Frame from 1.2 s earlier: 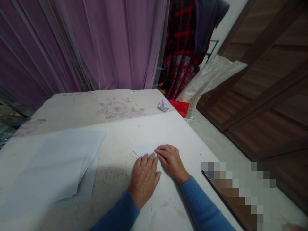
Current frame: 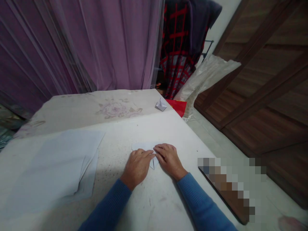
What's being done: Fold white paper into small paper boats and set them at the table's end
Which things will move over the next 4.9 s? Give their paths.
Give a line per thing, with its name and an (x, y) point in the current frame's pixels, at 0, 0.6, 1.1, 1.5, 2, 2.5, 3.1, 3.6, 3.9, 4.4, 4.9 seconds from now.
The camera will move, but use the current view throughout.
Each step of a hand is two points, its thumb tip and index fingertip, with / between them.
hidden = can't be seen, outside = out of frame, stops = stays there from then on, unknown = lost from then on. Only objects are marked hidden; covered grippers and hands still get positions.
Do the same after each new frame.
left hand: (150, 160)/(157, 156) (149, 161)/(156, 155) (150, 161)/(156, 156) (151, 162)/(156, 156) (155, 166)/(156, 156) stops
right hand: (157, 154)/(152, 149) (155, 162)/(154, 149) (154, 166)/(154, 149) (153, 171)/(154, 150) (161, 158)/(160, 152) (160, 160)/(161, 152) (164, 155)/(165, 150) (168, 148)/(168, 146) (170, 147)/(169, 145) (164, 150)/(165, 144) (161, 153)/(168, 140)

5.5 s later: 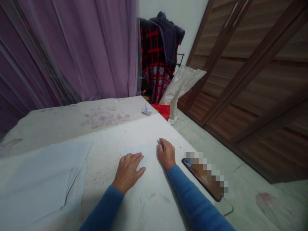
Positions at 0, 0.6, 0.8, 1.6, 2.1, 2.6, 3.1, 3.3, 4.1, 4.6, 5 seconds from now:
left hand: (143, 167)/(145, 157) (140, 170)/(141, 158) (136, 169)/(134, 158) (130, 167)/(126, 157) (129, 167)/(126, 157) (130, 167)/(127, 157) (132, 169)/(132, 158) (135, 171)/(137, 160) (132, 167)/(130, 155) (141, 174)/(145, 162) (140, 167)/(144, 156)
right hand: (160, 145)/(158, 140) (150, 160)/(149, 150) (150, 160)/(149, 151) (151, 160)/(149, 152) (152, 160)/(149, 152) (152, 160)/(149, 152) (152, 160)/(150, 152) (150, 165)/(146, 156) (146, 181)/(140, 170) stops

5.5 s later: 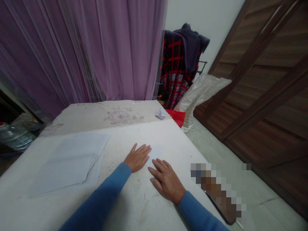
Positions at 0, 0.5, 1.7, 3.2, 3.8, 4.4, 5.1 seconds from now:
left hand: (148, 157)/(152, 150) (148, 176)/(152, 167) (153, 180)/(153, 169) (151, 179)/(153, 169) (151, 178)/(153, 169) (151, 177)/(153, 169) (142, 167)/(142, 157)
right hand: (153, 179)/(148, 169) (158, 170)/(154, 169) (151, 167)/(146, 161) (153, 162)/(146, 155) (154, 168)/(147, 160) (151, 162)/(147, 154) (151, 167)/(147, 159)

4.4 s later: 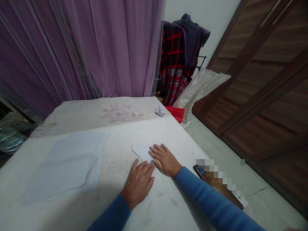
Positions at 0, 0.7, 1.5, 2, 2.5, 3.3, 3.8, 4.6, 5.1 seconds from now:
white paper being folded: (146, 152) (146, 152) (146, 152) (146, 152) (146, 152) (146, 152) (150, 155) (156, 156) (154, 165)
left hand: (154, 177)/(156, 167) (145, 166)/(144, 156) (157, 181)/(155, 167) (161, 181)/(157, 166) (158, 183)/(156, 168) (158, 181)/(156, 168) (156, 180)/(156, 168) (145, 171)/(146, 156) (141, 169)/(148, 160)
right hand: (153, 160)/(148, 153) (154, 165)/(148, 157) (155, 163)/(148, 157) (154, 163)/(148, 157) (153, 166)/(148, 155) (160, 149)/(158, 141) (158, 148)/(157, 144) (160, 153)/(161, 149) (153, 163)/(153, 171)

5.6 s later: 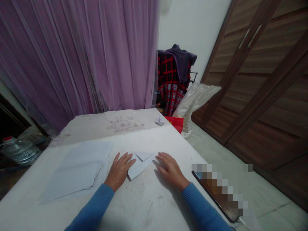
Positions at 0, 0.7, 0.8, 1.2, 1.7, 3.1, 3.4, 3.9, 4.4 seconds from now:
left hand: (123, 166)/(135, 160) (136, 174)/(137, 165) (136, 174)/(137, 165) (137, 174)/(136, 163) (136, 172)/(136, 164) (135, 176)/(135, 164) (134, 175)/(135, 165) (132, 173)/(134, 165) (131, 168)/(134, 169)
right hand: (160, 168)/(156, 158) (154, 166)/(152, 155) (154, 166)/(152, 156) (153, 168)/(151, 159) (153, 166)/(151, 161) (153, 163)/(151, 162) (154, 163)/(151, 162) (153, 166)/(151, 162) (154, 163)/(151, 163)

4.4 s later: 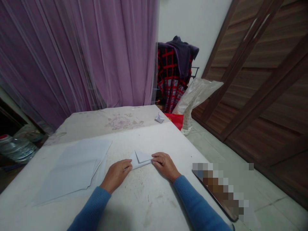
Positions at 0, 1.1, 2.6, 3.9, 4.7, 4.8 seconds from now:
left hand: (130, 167)/(133, 168) (129, 167)/(132, 165) (129, 170)/(130, 169) (125, 167)/(122, 171) stops

